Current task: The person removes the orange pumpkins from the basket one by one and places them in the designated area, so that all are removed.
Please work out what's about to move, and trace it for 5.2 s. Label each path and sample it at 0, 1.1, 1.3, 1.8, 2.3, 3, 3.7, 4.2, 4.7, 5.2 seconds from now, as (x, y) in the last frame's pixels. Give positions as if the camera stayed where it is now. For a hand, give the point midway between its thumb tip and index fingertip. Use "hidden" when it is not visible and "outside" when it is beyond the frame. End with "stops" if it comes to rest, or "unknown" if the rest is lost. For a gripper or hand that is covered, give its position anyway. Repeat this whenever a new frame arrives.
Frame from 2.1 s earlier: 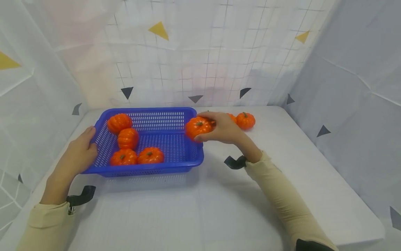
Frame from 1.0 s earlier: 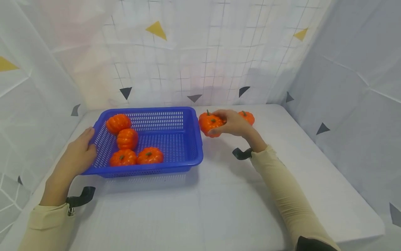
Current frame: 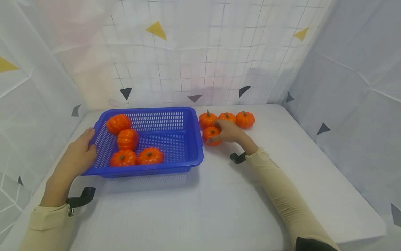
small orange pumpkin: (150, 157) (150, 157) (150, 157) (150, 157) (150, 157) (150, 157) (150, 157) (150, 152) (154, 146) (154, 138)
right hand: (214, 135) (215, 122) (209, 120) (174, 121) (142, 143) (148, 158) (153, 160) (150, 153) (154, 144) (155, 138)

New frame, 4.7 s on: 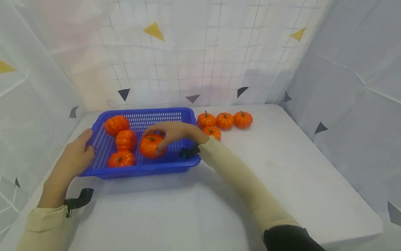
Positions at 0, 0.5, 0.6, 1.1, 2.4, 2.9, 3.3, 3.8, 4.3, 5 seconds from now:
small orange pumpkin: (152, 146) (153, 139) (154, 137) (168, 134) (202, 122) (215, 122) (221, 120) (226, 122) (230, 128) (231, 134)
right hand: (152, 145) (153, 139) (154, 137) (169, 134) (206, 122) (218, 121) (223, 118) (229, 120) (234, 126) (235, 131)

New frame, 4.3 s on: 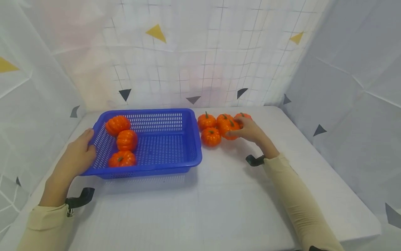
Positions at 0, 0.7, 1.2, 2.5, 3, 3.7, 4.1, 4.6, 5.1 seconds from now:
small orange pumpkin: (127, 140) (127, 140) (127, 140) (127, 140) (124, 141) (134, 142) (134, 141) (134, 136) (136, 125)
right hand: (234, 127) (235, 132) (234, 133) (125, 131) (124, 143) (136, 139) (138, 141) (138, 137) (137, 127)

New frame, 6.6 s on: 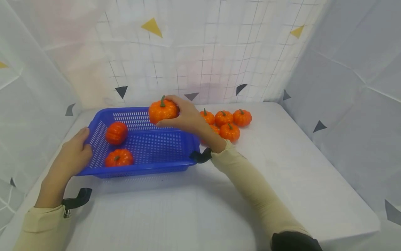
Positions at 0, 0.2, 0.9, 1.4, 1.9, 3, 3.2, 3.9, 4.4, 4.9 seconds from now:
small orange pumpkin: (163, 112) (170, 113) (186, 116) (199, 116) (217, 115) (246, 115) (249, 117) (251, 126) (250, 129) (249, 130)
right hand: (164, 112) (171, 112) (189, 115) (201, 115) (218, 116) (248, 114) (252, 117) (255, 125) (254, 128) (252, 130)

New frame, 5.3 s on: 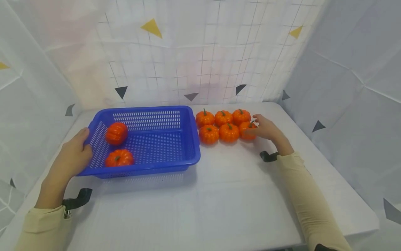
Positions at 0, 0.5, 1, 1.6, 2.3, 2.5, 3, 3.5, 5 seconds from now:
small orange pumpkin: (119, 159) (119, 159) (119, 159) (119, 159) (116, 160) (117, 159) (118, 156) (121, 146) (156, 137)
right hand: (253, 124) (204, 117) (132, 125) (115, 155) (117, 163) (118, 162) (120, 157) (122, 146) (157, 137)

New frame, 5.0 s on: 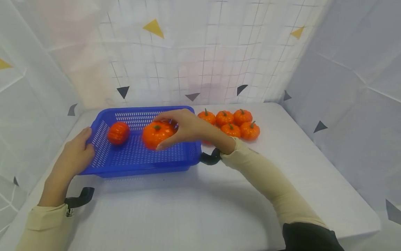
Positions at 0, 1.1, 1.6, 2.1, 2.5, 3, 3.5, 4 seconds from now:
small orange pumpkin: (158, 136) (198, 142) (210, 146) (218, 149) (217, 152) (214, 151) stops
right hand: (159, 136) (200, 142) (211, 147) (220, 149) (220, 153) (218, 152) (219, 151) (221, 140)

